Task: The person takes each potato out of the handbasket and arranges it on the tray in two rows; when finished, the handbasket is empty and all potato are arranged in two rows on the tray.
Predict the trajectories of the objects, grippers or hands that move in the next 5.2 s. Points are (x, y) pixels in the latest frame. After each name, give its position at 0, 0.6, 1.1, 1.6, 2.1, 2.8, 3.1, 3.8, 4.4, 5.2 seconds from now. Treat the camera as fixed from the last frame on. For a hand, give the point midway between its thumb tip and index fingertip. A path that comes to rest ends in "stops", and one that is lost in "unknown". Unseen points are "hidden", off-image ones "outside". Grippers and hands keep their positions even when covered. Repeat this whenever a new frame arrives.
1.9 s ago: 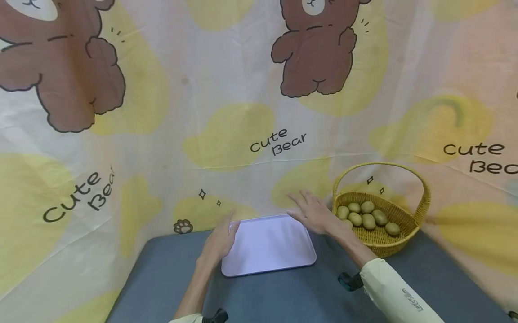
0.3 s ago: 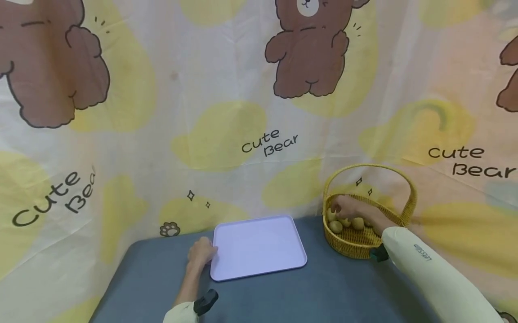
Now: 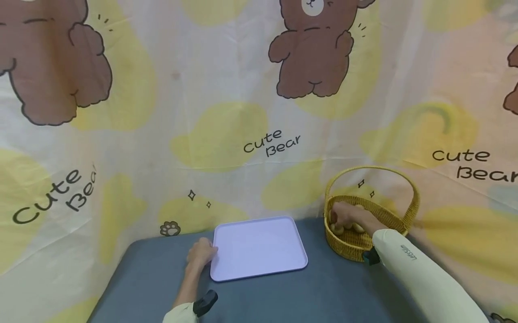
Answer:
small yellowish potato: (337, 229) (335, 223) (333, 218) (325, 214) (264, 218) (226, 226) (222, 226) stops
right hand: (336, 225) (337, 226) (335, 224) (318, 216) (254, 220) (220, 228) (217, 227) (219, 227) (237, 211) (305, 205)

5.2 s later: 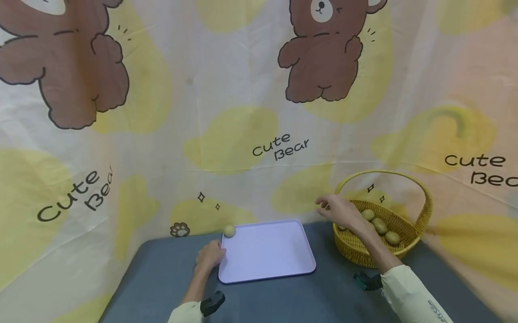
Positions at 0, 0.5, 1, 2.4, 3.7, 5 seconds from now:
yellow potato: (355, 227) (355, 227) (355, 227) (352, 218) (275, 226) (250, 229)
right hand: (313, 208) (341, 212) (350, 222) (352, 217) (270, 228) (246, 229)

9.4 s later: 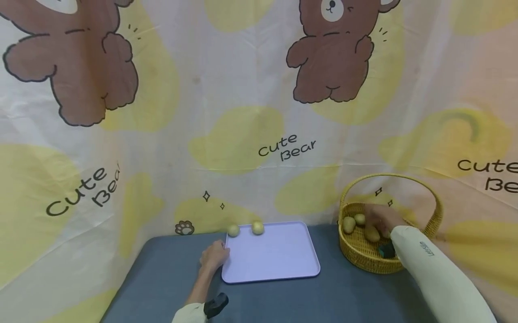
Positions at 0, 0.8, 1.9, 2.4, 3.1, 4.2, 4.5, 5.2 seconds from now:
brownish oval potato: (372, 233) (370, 233) (351, 216) (306, 216) (278, 227) stops
right hand: (367, 228) (362, 231) (344, 214) (303, 218) (275, 228) (274, 228) (274, 226) (288, 218)

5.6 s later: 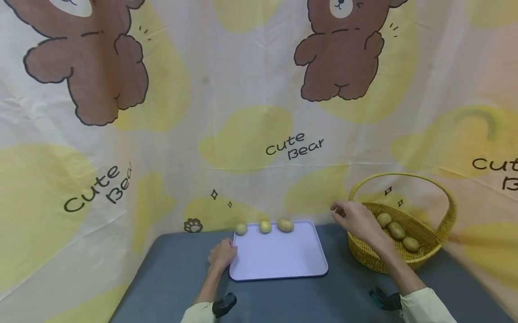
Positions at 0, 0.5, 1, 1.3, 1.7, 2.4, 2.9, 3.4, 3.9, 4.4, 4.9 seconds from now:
oblong yellowish potato: (357, 224) (357, 224) (357, 224) (357, 224) (357, 225) (356, 215) (352, 227) (315, 222) (308, 225) stops
right hand: (328, 214) (365, 214) (361, 217) (351, 221) (353, 224) (354, 216) (349, 223) (313, 220) (304, 225) stops

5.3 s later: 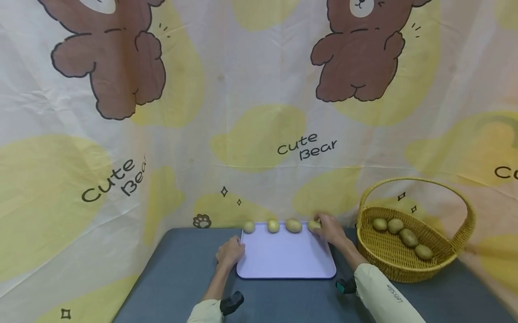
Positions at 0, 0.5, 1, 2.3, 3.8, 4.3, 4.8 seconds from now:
small yellowish potato: (380, 224) (380, 224) (380, 224) (380, 224) (380, 228) (376, 217) (327, 237)
right hand: (312, 226) (312, 220) (316, 221) (371, 211) (374, 226) (370, 220) (318, 239)

